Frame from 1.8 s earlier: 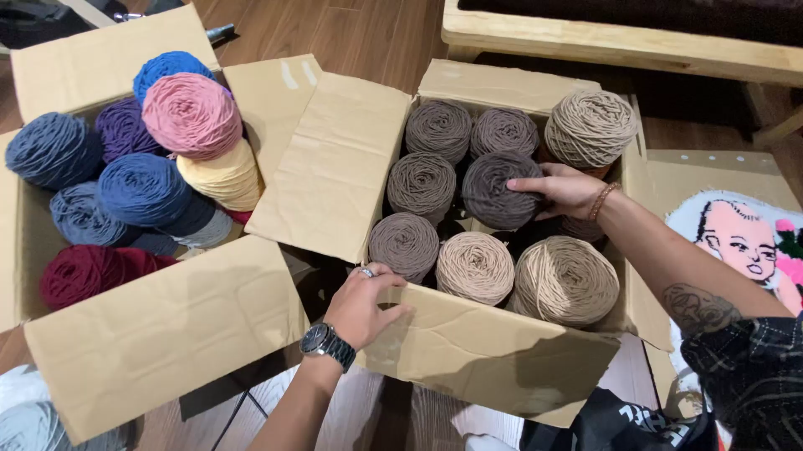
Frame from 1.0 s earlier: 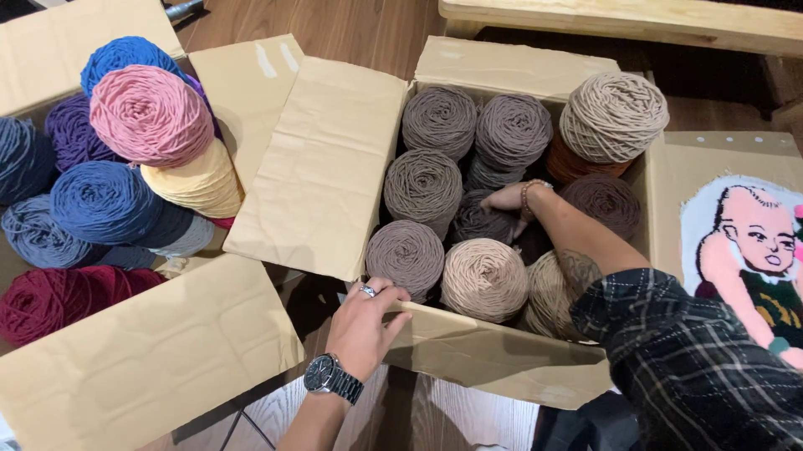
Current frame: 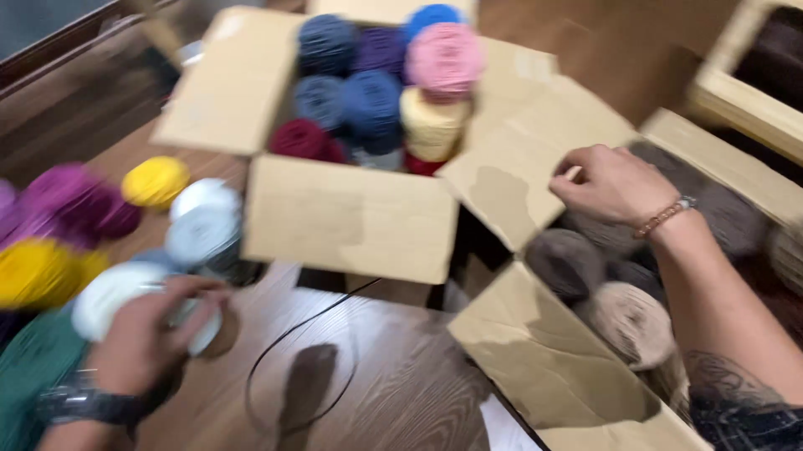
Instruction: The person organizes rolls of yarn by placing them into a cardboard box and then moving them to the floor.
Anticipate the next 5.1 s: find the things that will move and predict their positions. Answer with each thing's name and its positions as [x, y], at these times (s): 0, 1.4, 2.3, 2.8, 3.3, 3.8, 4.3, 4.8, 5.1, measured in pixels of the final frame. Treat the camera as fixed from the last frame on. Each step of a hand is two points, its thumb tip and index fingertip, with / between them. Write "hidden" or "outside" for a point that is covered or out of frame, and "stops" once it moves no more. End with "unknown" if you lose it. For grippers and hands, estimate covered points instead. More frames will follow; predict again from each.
small tan yarn roll: hidden hidden outside outside outside [164, 287] [355, 242] outside outside
tan yarn roll: hidden outside outside outside outside [43, 346] [205, 278] [506, 135] [575, 115]
tan yarn roll: hidden hidden hidden hidden outside outside [169, 266] [488, 201] [532, 190]
left hand: [213, 311]/[221, 293] outside outside outside outside outside [196, 283]/[155, 277] [465, 185]/[489, 176] [528, 168]/[548, 158]
right hand: [559, 188]/[563, 182] outside outside outside outside [172, 308]/[119, 309] [378, 229]/[303, 204] outside/[794, 130] outside

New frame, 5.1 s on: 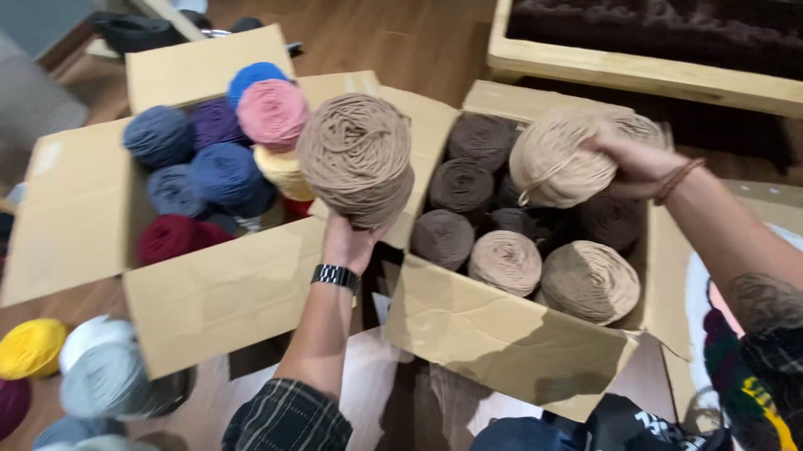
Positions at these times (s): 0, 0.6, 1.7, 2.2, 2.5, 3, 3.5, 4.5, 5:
small tan yarn roll: [562, 157] [513, 206] [518, 190] [518, 190] hidden hidden hidden hidden hidden
tan yarn roll: [355, 148] [393, 144] [446, 136] [541, 142] [517, 179] [507, 180] [524, 179] stops
tan yarn roll: [364, 207] [392, 202] [434, 193] [444, 152] [412, 149] [423, 152] [450, 147] [468, 102] [317, 109]
light beige yarn roll: [637, 135] [637, 135] [637, 135] [637, 135] [637, 135] [637, 135] [637, 135] [637, 135] [606, 145]
left hand: [349, 194]/[365, 179] [385, 173]/[389, 169] [419, 158]/[412, 157] [445, 128]/[410, 152] [409, 128]/[386, 156] [416, 131]/[400, 155] [442, 126]/[429, 152] [449, 76]/[450, 103] [302, 95]/[316, 98]
right hand: [584, 150]/[564, 147] [510, 196]/[525, 193] [520, 141]/[529, 138] [556, 133]/[548, 132] [525, 170]/[545, 158] [493, 185]/[490, 164] [535, 131]/[528, 123] [564, 217]/[586, 186] [591, 122]/[631, 106]

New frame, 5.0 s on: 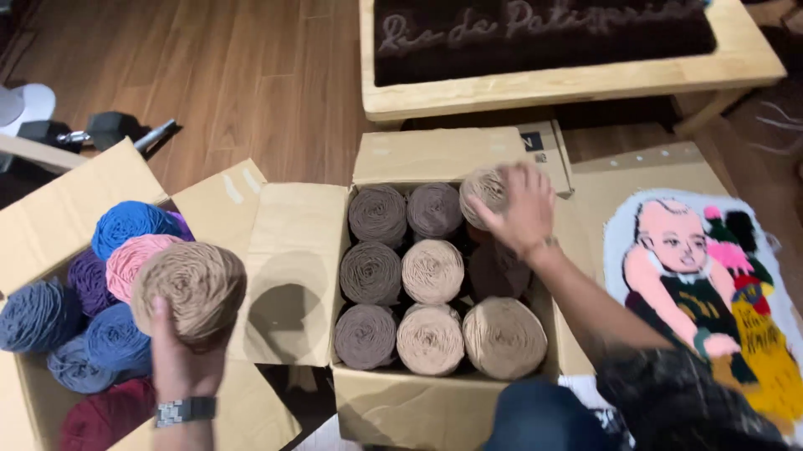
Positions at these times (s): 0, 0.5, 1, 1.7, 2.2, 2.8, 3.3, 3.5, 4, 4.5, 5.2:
tan yarn roll: [189, 291] [343, 277] [329, 273] [354, 252] [339, 253] [331, 250] [368, 235] [383, 232] [372, 232] [364, 236] [360, 244]
light beige yarn roll: [492, 197] [526, 174] [568, 202] [526, 229] [501, 211] [501, 189] [503, 174] stops
dark brown yarn roll: [498, 271] [498, 271] [498, 271] [498, 271] [498, 271] [498, 271] [498, 271] [498, 271] [504, 246] stops
large beige yarn roll: [503, 337] [503, 337] [503, 337] [503, 337] [503, 337] [503, 337] [503, 337] [503, 337] [503, 337] [503, 337] [498, 318]
left hand: [165, 296]/[186, 271] [309, 279]/[341, 277] [292, 269]/[328, 268] [335, 252]/[342, 258] [321, 256]/[328, 258] [311, 257]/[328, 254] [345, 237]/[359, 239] [363, 234]/[373, 236] [350, 236]/[365, 233] [343, 239]/[355, 238] [339, 245]/[345, 247]
right hand: [467, 202]/[498, 174] [515, 199]/[556, 160] [548, 213]/[610, 191] [514, 251]/[557, 208] [491, 235]/[530, 193] [489, 206]/[533, 161] [552, 222]/[552, 245] [554, 238]/[541, 253] [551, 236]/[538, 246] [551, 250]/[545, 261] [514, 272]/[522, 285]

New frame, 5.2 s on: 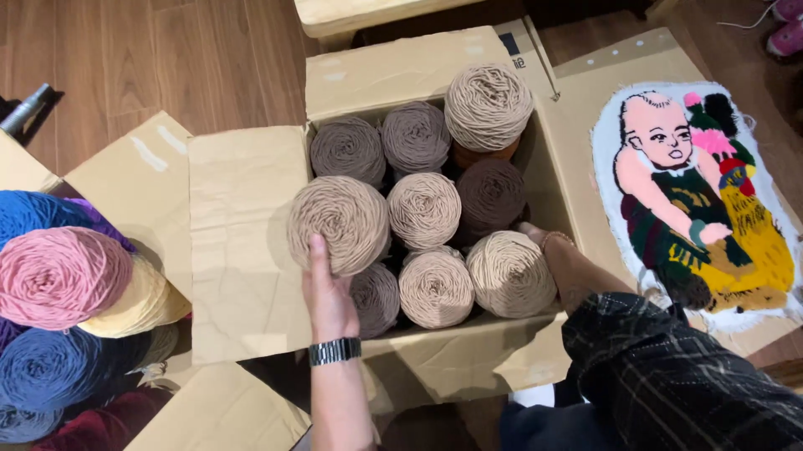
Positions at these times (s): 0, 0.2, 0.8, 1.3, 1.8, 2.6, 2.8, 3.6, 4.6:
tan yarn roll: [338, 225] [311, 246] [271, 267] [252, 274] [255, 281] [325, 240] [338, 236] [353, 217] [362, 210]
light beige yarn roll: [488, 106] [488, 106] [488, 106] [488, 106] [488, 106] [482, 128] [521, 119] [612, 194] [556, 192]
dark brown yarn roll: [491, 192] [491, 192] [491, 192] [484, 193] [488, 202] [484, 212] stops
large beige yarn roll: [511, 273] [514, 280] [497, 273] [505, 289] stops
left hand: [315, 232]/[318, 233] [281, 246]/[282, 243] [226, 282]/[244, 267] [208, 295]/[231, 273] [215, 301]/[234, 275] [304, 236]/[309, 236] [319, 236]/[321, 235] [364, 233]/[315, 224] [499, 236]/[503, 189]
right hand: [503, 219]/[511, 231] [504, 220]/[507, 232] [505, 229]/[499, 240] [506, 188]/[490, 205] [517, 171]/[492, 189] [479, 123]/[511, 101] [530, 110]/[562, 93] [653, 180]/[622, 178] [539, 206]/[561, 154]

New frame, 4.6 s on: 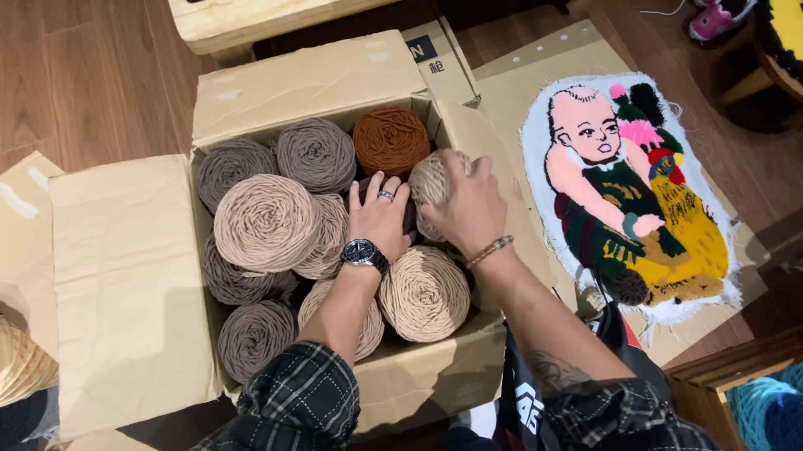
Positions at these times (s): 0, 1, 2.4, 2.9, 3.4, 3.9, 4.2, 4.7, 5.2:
tan yarn roll: [266, 223] [266, 223] [504, 147] [471, 176] [471, 180] [467, 201] [453, 196] [459, 201] [455, 212]
light beige yarn roll: [442, 190] [454, 171] [391, 102] stops
dark brown yarn roll: [391, 210] [389, 212] [392, 189] stops
left hand: [404, 238]/[404, 190] [407, 232]/[382, 182] [476, 220]/[464, 211] [475, 192]/[468, 192] [460, 186]/[457, 184] [410, 194]/[422, 199] [424, 165]/[428, 186] [433, 172]/[435, 186] [437, 178]/[439, 190]
right hand: [429, 206]/[444, 152] [451, 157]/[478, 126] [519, 125]/[522, 94] [464, 175]/[484, 129] [457, 177]/[476, 139] [461, 197]/[473, 151] [431, 195]/[461, 154] [455, 241]/[446, 169] [451, 242]/[440, 179]

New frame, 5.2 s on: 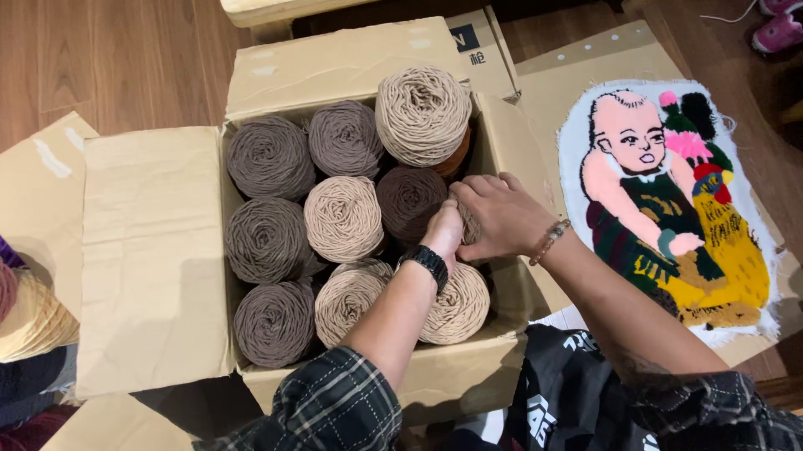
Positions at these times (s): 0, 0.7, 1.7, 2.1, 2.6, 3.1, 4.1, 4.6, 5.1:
tan yarn roll: [472, 225] [464, 230] [456, 234] [476, 247] stops
light beige yarn roll: [423, 114] [423, 114] [423, 114] [423, 114] [423, 114] [420, 114] [559, 170] [543, 176] [420, 219]
dark brown yarn roll: [410, 202] [410, 202] [410, 202] [410, 202] [410, 202] [410, 202] [410, 202] [426, 195] [330, 134]
left hand: [455, 190]/[455, 200] [429, 218]/[430, 212] [478, 324]/[430, 252] [462, 351]/[434, 262] [466, 349]/[440, 263] [484, 358]/[438, 266] [450, 169]/[413, 124] [441, 214]/[389, 144] [346, 141]/[287, 86]
right hand: [464, 256]/[457, 188] [444, 245]/[447, 188] [439, 244]/[448, 211] [427, 243]/[440, 212] [419, 242]/[440, 218] [433, 90]/[466, 103] [581, 142]/[568, 125] [574, 147]/[549, 138] [427, 193]/[436, 165]

